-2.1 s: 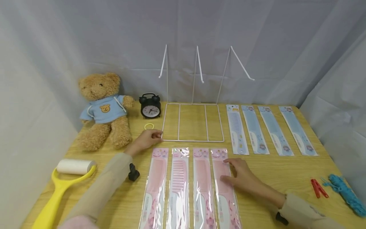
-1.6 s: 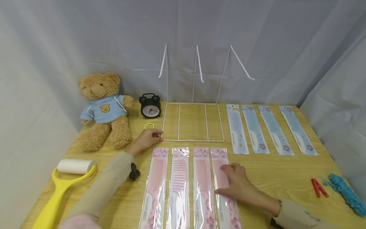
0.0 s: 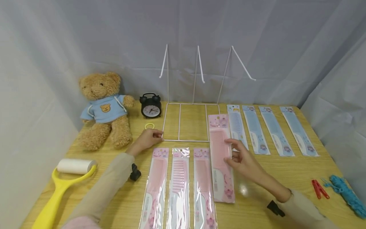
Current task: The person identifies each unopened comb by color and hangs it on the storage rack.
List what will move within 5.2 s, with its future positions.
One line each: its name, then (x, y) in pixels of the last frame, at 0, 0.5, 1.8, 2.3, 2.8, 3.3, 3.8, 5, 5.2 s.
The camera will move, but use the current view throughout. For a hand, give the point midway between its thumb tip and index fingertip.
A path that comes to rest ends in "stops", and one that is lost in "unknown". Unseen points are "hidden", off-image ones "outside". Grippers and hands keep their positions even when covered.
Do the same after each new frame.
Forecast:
pink packaged comb: (221, 158) (211, 134) (201, 117) (199, 105) (198, 93) (198, 88) stops
right hand: (219, 149) (211, 129) (201, 112) (199, 100) (198, 91) (197, 91) (201, 94) (204, 157) (201, 167)

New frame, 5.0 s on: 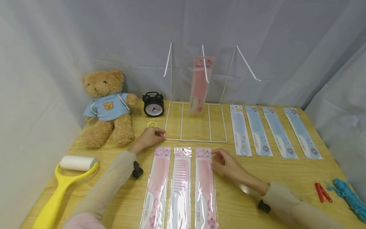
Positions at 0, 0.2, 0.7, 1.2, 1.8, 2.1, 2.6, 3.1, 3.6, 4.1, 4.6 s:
pink packaged comb: (206, 188) (206, 188) (206, 188) (206, 188) (206, 188) (206, 187) (206, 187) (210, 184) (209, 184) (209, 172) (211, 138)
right hand: (206, 157) (203, 167) (195, 177) (196, 178) (196, 176) (197, 174) (193, 174) (197, 172) (202, 167) (205, 158) (211, 133)

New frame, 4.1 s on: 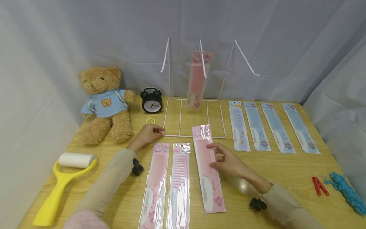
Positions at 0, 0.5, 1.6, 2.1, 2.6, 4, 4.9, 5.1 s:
pink packaged comb: (208, 168) (209, 135) (202, 109) (199, 97) (199, 92) (198, 87) stops
right hand: (203, 154) (209, 129) (201, 105) (199, 95) (199, 91) (200, 107) (189, 139) (186, 144)

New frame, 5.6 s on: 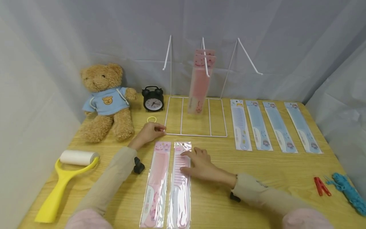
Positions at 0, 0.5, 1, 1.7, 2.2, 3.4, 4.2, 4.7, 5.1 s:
pink packaged wide-tooth comb: (181, 183) (181, 182) (187, 180) (190, 176) (192, 174) (204, 125) (203, 116) (201, 105) (201, 100)
right hand: (176, 160) (171, 166) (176, 165) (179, 162) (184, 154) (207, 115) (205, 106) (203, 95) (202, 92)

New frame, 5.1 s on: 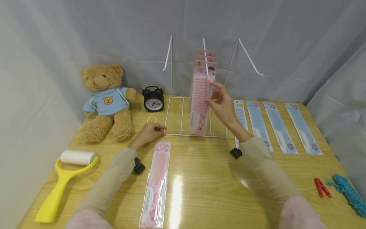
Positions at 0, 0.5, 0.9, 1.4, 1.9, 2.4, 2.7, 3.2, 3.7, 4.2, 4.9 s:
pink packaged wide-tooth comb: (201, 100) (201, 93) stops
pink packaged comb: (157, 183) (157, 183) (157, 183) (157, 183) (157, 183) (157, 183) (157, 183) (157, 183) (157, 183) (163, 181) (175, 180)
right hand: (202, 92) (201, 94) (202, 97) (204, 105) (187, 132) (175, 157) (167, 164) (158, 165) (151, 168) (157, 168) (163, 169)

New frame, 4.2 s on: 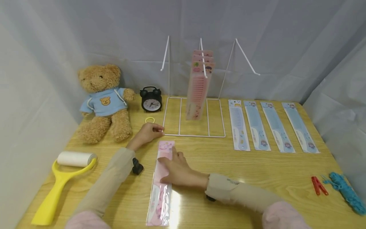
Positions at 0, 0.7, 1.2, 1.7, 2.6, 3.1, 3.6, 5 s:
pink packaged comb: (162, 182) (173, 181) (175, 180) (178, 177) (181, 166) (190, 140) (202, 119) (199, 100)
right hand: (156, 168) (161, 169) (164, 167) (168, 164) (176, 151) (190, 130) (204, 113) (199, 99)

